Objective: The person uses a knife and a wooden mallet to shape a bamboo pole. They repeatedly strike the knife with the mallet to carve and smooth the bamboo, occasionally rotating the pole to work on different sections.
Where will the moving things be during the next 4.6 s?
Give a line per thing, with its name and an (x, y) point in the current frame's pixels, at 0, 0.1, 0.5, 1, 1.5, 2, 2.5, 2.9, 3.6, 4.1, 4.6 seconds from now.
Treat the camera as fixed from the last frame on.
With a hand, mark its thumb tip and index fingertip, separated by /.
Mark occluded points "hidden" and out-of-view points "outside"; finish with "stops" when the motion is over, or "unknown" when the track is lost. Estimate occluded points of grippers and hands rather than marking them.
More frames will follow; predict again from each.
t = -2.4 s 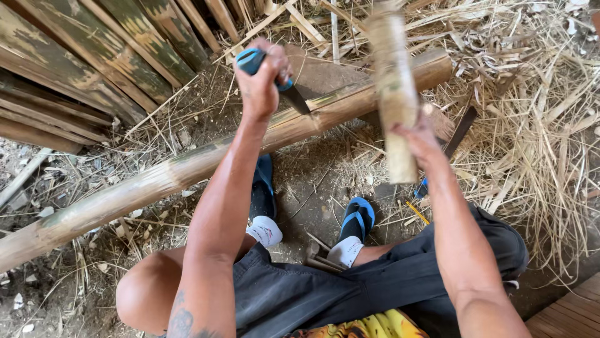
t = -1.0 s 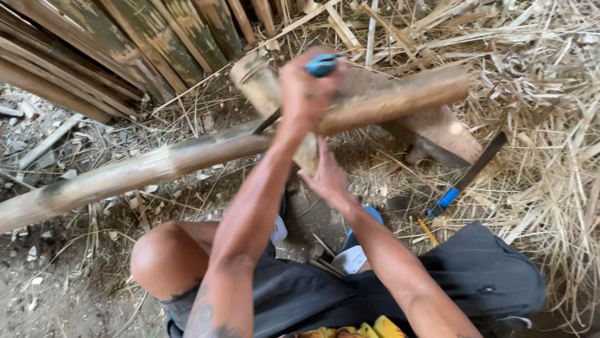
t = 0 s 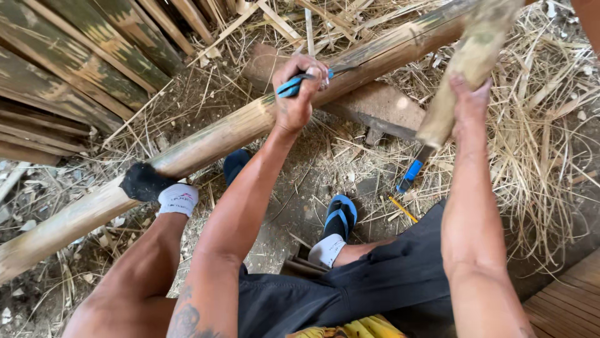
blue-handled knife: (323, 75) (326, 69) (280, 63) (252, 47) (215, 51) (194, 88) (142, 110) (141, 98) (298, 120) (343, 135) (295, 140)
wooden mallet: (469, 66) (464, 59) (376, 72) (320, 107) (281, 118) (299, 90) (333, 72) (230, 154) (307, 41) (347, 57) (339, 82)
left hand: (319, 74)/(319, 76) (327, 67)/(330, 71) (287, 41)/(290, 44) (277, 31)/(277, 38) (237, 32)/(238, 39) (174, 46)/(174, 43) (100, 77)/(104, 80) (156, 77)/(158, 90) (347, 96)/(335, 94) (388, 164)/(375, 143) (316, 146)/(312, 145)
right hand: (449, 77)/(479, 64) (440, 72)/(469, 58) (374, 106)/(382, 79) (317, 133)/(336, 103) (277, 139)/(294, 112) (279, 129)/(294, 101) (323, 95)/(336, 89) (237, 183)/(251, 136) (345, 96)/(330, 97) (365, 93)/(353, 88) (340, 125)/(365, 92)

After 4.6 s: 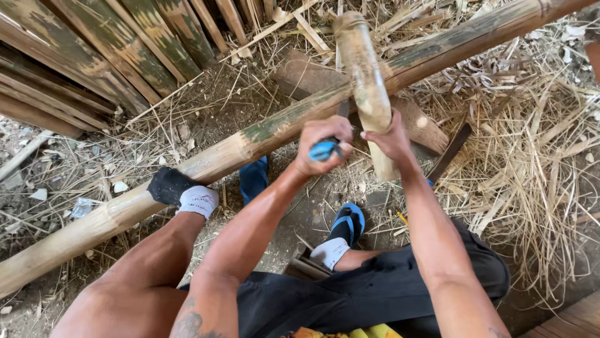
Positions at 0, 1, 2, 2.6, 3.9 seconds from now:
blue-handled knife: (333, 139) (240, 115) (168, 128) (173, 124) (296, 133)
wooden mallet: (367, 92) (441, 72) (247, 130) (243, 139) (318, 64)
left hand: (354, 146)/(348, 146) (194, 109)/(206, 116) (127, 113)/(138, 121) (156, 93)/(162, 106) (350, 118)/(336, 116)
right hand: (364, 133)/(390, 104) (416, 97)/(446, 81) (247, 161)/(258, 137) (248, 162)/(261, 140) (339, 104)/(314, 106)

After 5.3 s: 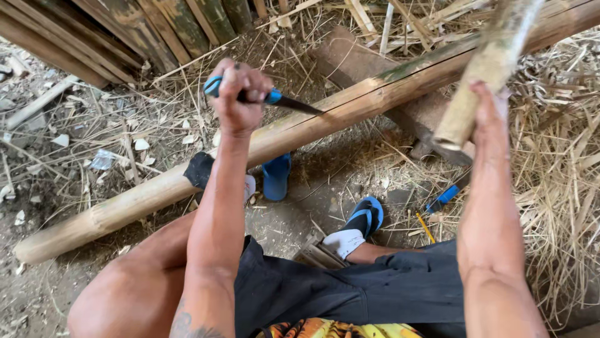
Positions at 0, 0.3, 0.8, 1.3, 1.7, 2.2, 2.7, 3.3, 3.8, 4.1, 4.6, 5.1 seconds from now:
blue-handled knife: (273, 98) (272, 88) (258, 96) (387, 142) (377, 147) (327, 104) (258, 101) (240, 107) (251, 102) (215, 106) (312, 111) (401, 109)
wooden mallet: (487, 70) (318, 136) (294, 142) (356, 80) (446, 89) (425, 89) (513, 76) (440, 71) (318, 116) (396, 60) (282, 112) (399, 60)
left hand: (241, 71)/(240, 85) (289, 49)/(284, 61) (274, 77)/(269, 82) (472, 167)/(465, 155) (408, 168)/(401, 153) (309, 110)/(312, 113) (193, 94)/(215, 100) (181, 94)/(201, 101) (243, 75)/(247, 83) (173, 87)/(179, 97) (370, 95)/(354, 99) (461, 118)/(450, 111)
right hand: (406, 104)/(426, 83) (318, 157)/(322, 131) (287, 163)/(298, 129) (345, 145)/(366, 118) (431, 121)/(469, 99) (395, 128)/(425, 98) (494, 77)/(514, 60) (428, 95)/(448, 75) (325, 149)/(334, 125) (357, 106)/(376, 89) (286, 156)/(296, 131) (389, 109)/(396, 100)

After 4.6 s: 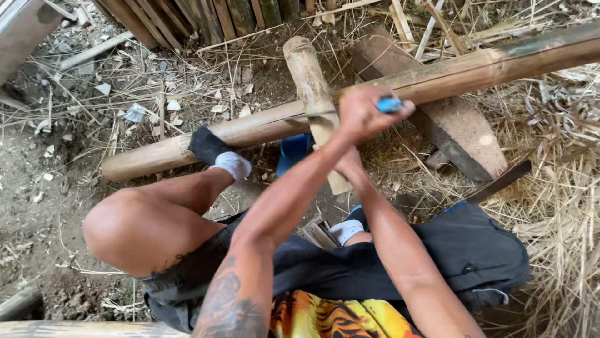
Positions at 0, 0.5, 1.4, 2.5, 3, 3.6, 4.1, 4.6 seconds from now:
blue-handled knife: (352, 111) (440, 123) (344, 68) (277, 77) (234, 94) (210, 119) (201, 118) (186, 138)
wooden mallet: (317, 108) (441, 80) (380, 116) (494, 82) (366, 112) (278, 139) (419, 75) (342, 92)
left hand: (411, 105)/(394, 107) (499, 141)/(489, 133) (354, 31)/(353, 44) (247, 48)/(249, 63) (203, 59)/(209, 70) (184, 94)/(187, 101) (162, 96)/(171, 107) (141, 122)/(152, 133)
right hand: (312, 150)/(326, 129) (422, 125)/(430, 118) (374, 146)/(390, 122) (394, 124)/(413, 116) (365, 137)/(374, 124) (285, 165)/(295, 154) (340, 113)/(352, 107) (348, 114)/(348, 114)

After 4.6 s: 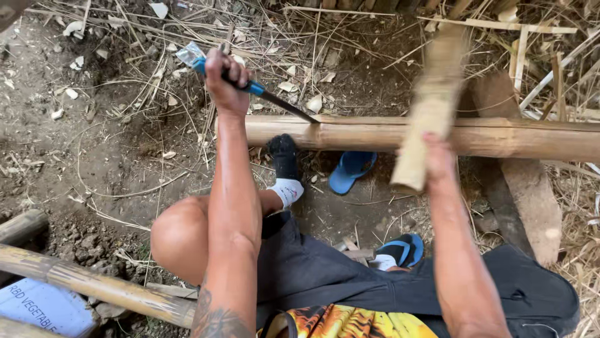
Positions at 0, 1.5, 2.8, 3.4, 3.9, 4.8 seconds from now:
blue-handled knife: (256, 89) (197, 78) (257, 56) (294, 70) (484, 106) (577, 240)
wooden mallet: (431, 108) (388, 71) (271, 151) (296, 152) (462, 136) (528, 193)
left hand: (218, 51)/(222, 68) (157, 41)/(170, 52) (280, 51)/(274, 54) (312, 89)/(307, 79) (463, 139)/(490, 132) (489, 250)/(498, 264)
right hand: (427, 135)/(422, 133) (389, 110)/(391, 105) (273, 144)/(271, 148) (291, 147)/(285, 163) (425, 157)/(433, 148) (533, 243)/(518, 226)

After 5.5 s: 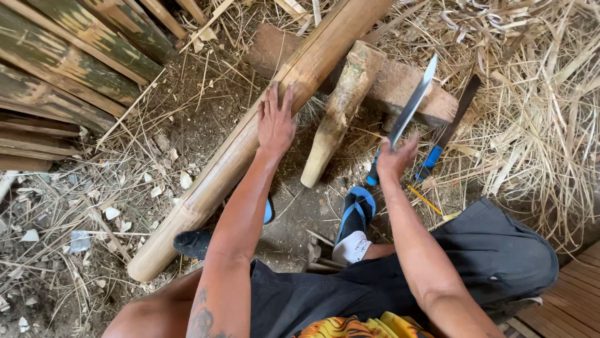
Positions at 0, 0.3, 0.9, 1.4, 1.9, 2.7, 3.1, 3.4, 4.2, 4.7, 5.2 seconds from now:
long bamboo pole: (258, 127) (264, 114) (254, 118) (231, 136) (209, 157) (224, 151) (222, 148) (222, 159) (216, 124) (228, 156) (225, 146)
blue-handled knife: (401, 120) (372, 146) stops
left hand: (295, 122)/(288, 83) (300, 122)/(281, 75) (287, 107)/(287, 63) (247, 141)/(249, 102) (214, 194)/(194, 160) (288, 136)/(268, 94) (290, 146)/(275, 89) (232, 186)/(222, 133) (254, 133)/(226, 89) (213, 191)/(195, 154) (270, 133)/(251, 100)
right hand: (386, 142)/(419, 132) (338, 116)/(362, 98) (321, 118)/(321, 93) (310, 97)/(283, 57) (268, 120)/(234, 95) (305, 98)/(312, 100) (310, 103)/(296, 103) (256, 151)/(252, 149) (285, 81)/(296, 84) (241, 146)/(249, 141) (310, 116)/(308, 117)

